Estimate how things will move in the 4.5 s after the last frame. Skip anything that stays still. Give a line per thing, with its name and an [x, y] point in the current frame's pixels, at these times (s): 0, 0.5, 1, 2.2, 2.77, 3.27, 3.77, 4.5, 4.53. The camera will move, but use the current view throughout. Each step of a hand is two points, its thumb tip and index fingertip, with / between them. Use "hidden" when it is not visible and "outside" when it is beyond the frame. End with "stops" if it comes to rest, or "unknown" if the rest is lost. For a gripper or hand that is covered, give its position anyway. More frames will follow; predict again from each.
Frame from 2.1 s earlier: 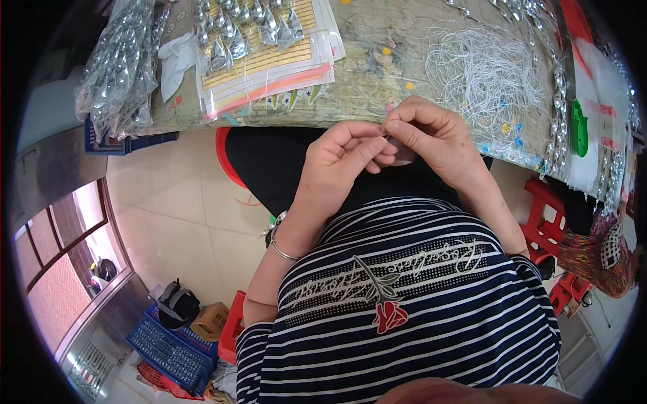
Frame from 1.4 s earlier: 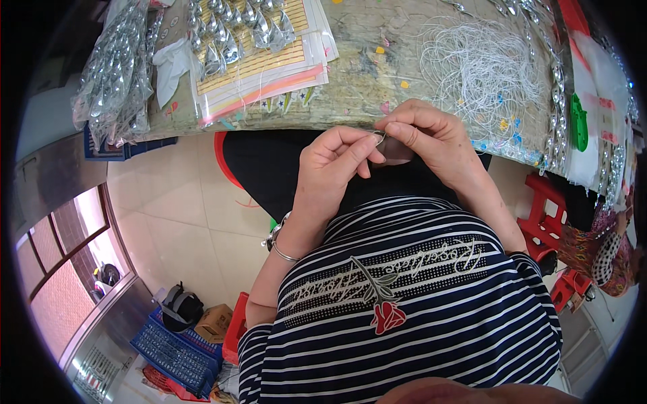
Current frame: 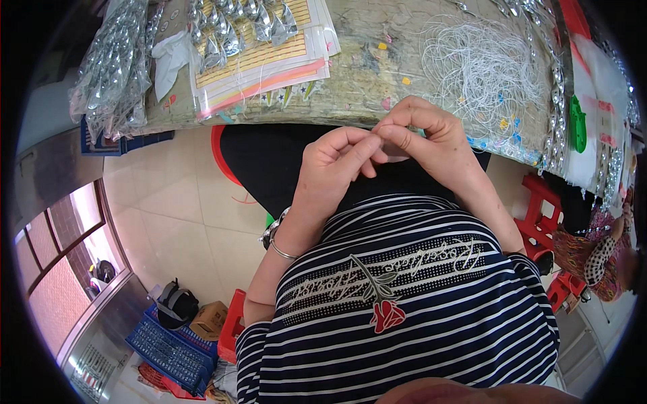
thin white string: [377, 133] [379, 128] [384, 128] [391, 130] [375, 132] [371, 129] [376, 132] [367, 127] [368, 127]
right hand: [387, 132]/[381, 131] [391, 128]/[382, 124] [405, 123]/[386, 120] [416, 120]/[412, 129] [390, 143]/[385, 136] [382, 150]/[381, 144] [384, 132]/[386, 132] [386, 131]/[382, 124] [385, 133]/[382, 125]

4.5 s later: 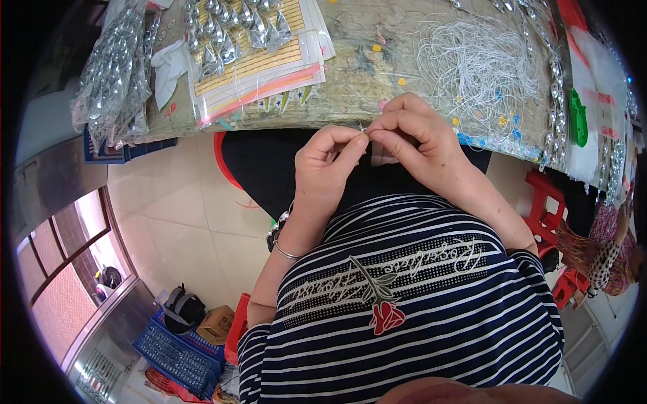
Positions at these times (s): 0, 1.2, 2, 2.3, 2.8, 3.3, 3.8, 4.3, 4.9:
thin white string: [363, 129] [369, 130] [364, 133] [364, 132] [367, 133] [366, 139] [370, 141] stops
right hand: [380, 135]/[377, 128] [381, 136]/[382, 129] [376, 139]/[376, 135] [378, 141]/[376, 136] [378, 144]/[377, 135] [379, 143]/[376, 135] [379, 142]/[379, 138] [380, 138]/[378, 138] [379, 142]/[374, 143]

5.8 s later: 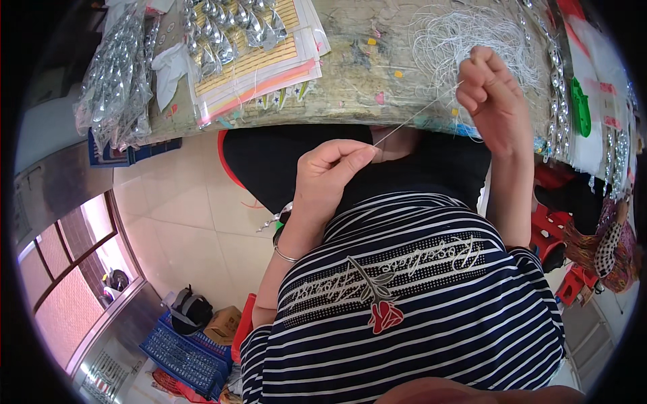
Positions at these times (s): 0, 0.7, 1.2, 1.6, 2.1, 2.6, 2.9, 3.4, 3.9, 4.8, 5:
silver spiral strip: [284, 211] [284, 214] [318, 189] [347, 168] [383, 157] [435, 11] [553, 44] [563, 74] [563, 84] stops
thin white string: [417, 114] [377, 118] [378, 110] [379, 99] [380, 76] outside hidden hidden hidden hidden hidden
left hand: [366, 151]/[371, 147] [362, 146]/[370, 145] [323, 123]/[332, 115] [303, 68]/[321, 59] outside outside [310, 22]/[319, 14] [337, 138]/[340, 131] [339, 156]/[344, 151] [335, 160]/[341, 153] [333, 155]/[340, 146]
right hand: [463, 67]/[458, 67] [400, 101]/[383, 107] [340, 186]/[329, 151] [327, 176]/[315, 161] [352, 172]/[339, 158] [444, 88]/[434, 77] [543, 90]/[536, 81] [565, 95]/[565, 86] [520, 39]/[519, 28] [491, 6]/[491, 13] [464, 40]/[458, 47]

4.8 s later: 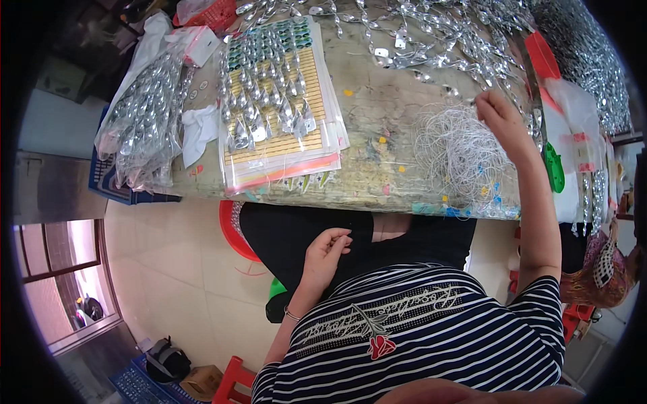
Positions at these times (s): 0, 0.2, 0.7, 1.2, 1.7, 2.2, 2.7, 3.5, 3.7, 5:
silver spiral strip: [425, 78] [401, 79] [282, 177] [364, 207] [356, 210] [341, 202] [340, 207] [358, 202] stops
thin white string: hidden hidden hidden [419, 108] [421, 111] [378, 199] [369, 212] [388, 190] [385, 194] [378, 195]
left hand: [344, 238]/[349, 232] [344, 234]/[350, 227] [277, 154]/[270, 125] [359, 217]/[367, 221] [356, 222]/[364, 215] [360, 211]/[350, 184] [358, 217]/[360, 216] [355, 216]/[358, 220] [359, 219]/[361, 216] [361, 224]/[357, 199]
right hand: [479, 102]/[479, 107] [456, 137]/[451, 143] [382, 210]/[371, 208] [426, 108]/[426, 103] [430, 99]/[429, 104] [384, 191]/[384, 194] [378, 206]/[378, 208] [403, 189]/[398, 192] [397, 194]/[392, 195] [391, 194]/[391, 191]

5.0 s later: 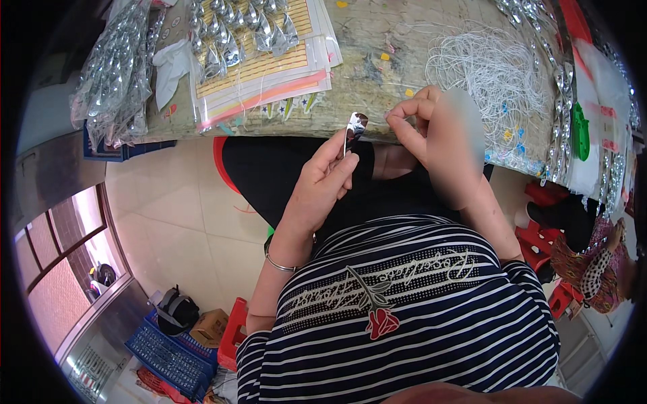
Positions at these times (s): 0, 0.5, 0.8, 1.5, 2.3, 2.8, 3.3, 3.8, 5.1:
silver spiral strip: [352, 134] [351, 134] [350, 134] [351, 135] [360, 142] [357, 160] [354, 163] [358, 147] [266, 251]
thin white string: [378, 123] [377, 122] [379, 120] [379, 122] [372, 128] [366, 135] [366, 140] [364, 148] [368, 147]
left hand: [356, 159]/[353, 128] [357, 159]/[353, 130] [354, 157]/[353, 130] [355, 160]/[352, 132] [364, 173]/[356, 133] [363, 180]/[363, 135] [359, 186]/[363, 151] [361, 160]/[366, 160] [357, 161]/[363, 158]
right hand: [394, 123]/[395, 119] [392, 121]/[394, 117] [394, 118]/[396, 116] [396, 120]/[397, 115] [383, 136]/[385, 126] [380, 138]/[378, 126] [376, 139]/[370, 141] [375, 148]/[370, 146] [390, 127]/[387, 129]

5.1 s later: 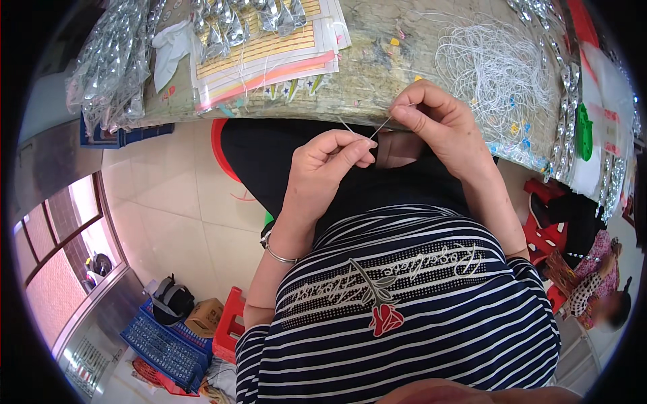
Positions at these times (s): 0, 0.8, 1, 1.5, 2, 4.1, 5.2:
silver spiral strip: [266, 238] [269, 235] [269, 235] [268, 234] [270, 226] hidden [285, 227]
thin white string: [376, 131] [371, 142] [377, 152] [378, 165] [380, 147] hidden [391, 151]
left hand: [364, 146]/[370, 143] [377, 160]/[382, 160] [378, 166]/[382, 166] [378, 178]/[382, 178] [365, 173]/[373, 163] unknown
right hand: [399, 112]/[396, 114] [386, 126]/[377, 128] [383, 135]/[376, 134] [375, 151]/[370, 149] [390, 131]/[386, 135] unknown

